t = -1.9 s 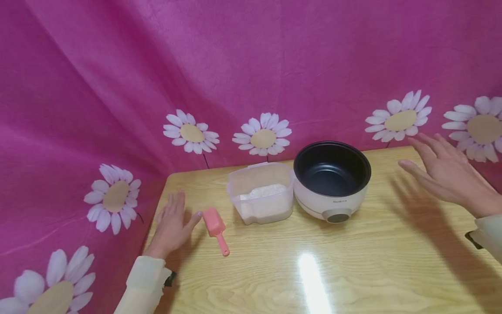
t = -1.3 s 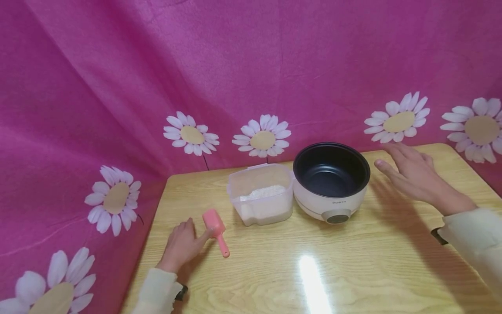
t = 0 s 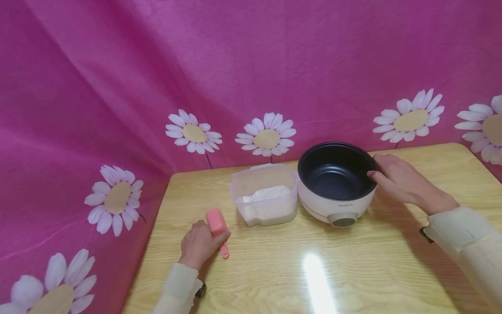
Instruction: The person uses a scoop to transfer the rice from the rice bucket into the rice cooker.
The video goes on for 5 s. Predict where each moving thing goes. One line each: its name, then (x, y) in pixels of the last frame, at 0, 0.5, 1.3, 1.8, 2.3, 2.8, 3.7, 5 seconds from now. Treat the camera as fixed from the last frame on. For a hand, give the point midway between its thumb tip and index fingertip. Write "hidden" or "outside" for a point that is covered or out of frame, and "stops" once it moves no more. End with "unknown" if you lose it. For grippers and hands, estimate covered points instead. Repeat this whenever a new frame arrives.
pink plastic scoop: (217, 226) (216, 226) (211, 224) (200, 218) (197, 193) (207, 175) (249, 183) (268, 192)
left hand: (223, 231) (218, 236) (209, 238) (203, 229) (195, 204) (201, 187) (239, 187) (263, 193)

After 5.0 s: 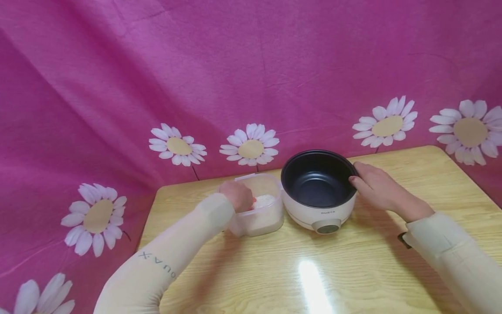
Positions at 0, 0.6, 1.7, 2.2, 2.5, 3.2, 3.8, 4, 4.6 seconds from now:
pink plastic scoop: (253, 201) (258, 201) (263, 198) (263, 195) (261, 192) (256, 189) (253, 183) (256, 180) (278, 172)
left hand: (249, 202) (249, 206) (256, 198) (255, 195) (249, 191) (244, 188) (245, 186) (246, 183) (264, 174)

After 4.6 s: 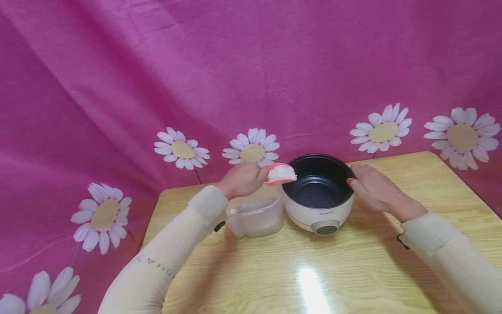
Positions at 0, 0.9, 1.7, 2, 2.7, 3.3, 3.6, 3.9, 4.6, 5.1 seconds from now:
pink plastic scoop: (278, 174) (294, 175) (296, 171) (295, 169) (269, 170) (250, 178) (245, 185) (245, 189) (248, 198) hidden
left hand: (265, 175) (281, 178) (284, 167) (282, 167) (256, 173) (239, 181) (236, 190) (237, 194) (242, 195) (245, 196)

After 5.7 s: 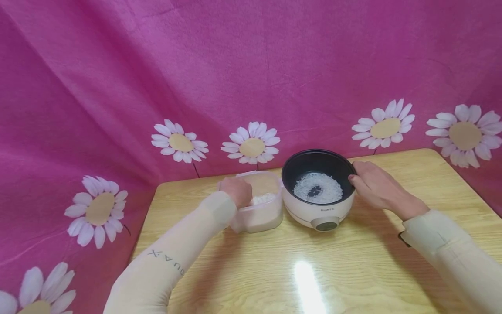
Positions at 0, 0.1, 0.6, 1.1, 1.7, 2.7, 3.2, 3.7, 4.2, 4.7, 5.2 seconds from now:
pink plastic scoop: hidden hidden (256, 200) (258, 199) (262, 198) (264, 195) (263, 190) (261, 186) (253, 184) (251, 182) (255, 176)
left hand: (249, 197) (251, 197) (252, 199) (253, 200) (256, 199) (257, 192) (253, 188) (249, 185) (241, 183) (239, 181) (243, 177)

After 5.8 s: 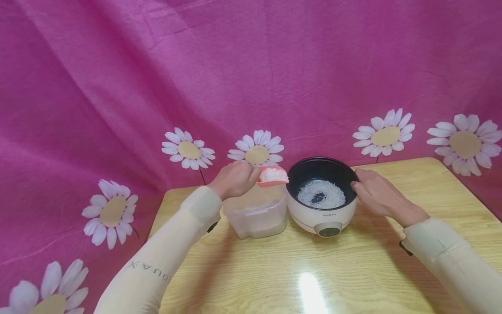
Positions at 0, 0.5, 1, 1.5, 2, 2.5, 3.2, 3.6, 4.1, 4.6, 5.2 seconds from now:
pink plastic scoop: (271, 175) (283, 173) (293, 174) (298, 176) (296, 175) (296, 173) (278, 170) (262, 175) (255, 183) (253, 192) (251, 199)
left hand: (256, 175) (269, 172) (280, 173) (284, 174) (283, 174) (282, 173) (265, 169) (249, 176) (244, 183) (245, 191) (245, 193)

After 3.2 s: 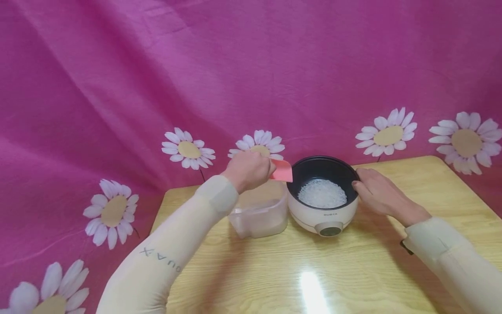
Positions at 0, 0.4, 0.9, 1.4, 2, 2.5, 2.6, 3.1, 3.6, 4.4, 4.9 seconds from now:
pink plastic scoop: (280, 171) (264, 176) (256, 184) (255, 193) (252, 199) (248, 204) (248, 205) hidden hidden hidden (264, 203)
left hand: (267, 170) (251, 176) (246, 184) (246, 191) (247, 194) (246, 199) (246, 200) (246, 200) (250, 204) (256, 205) (258, 205)

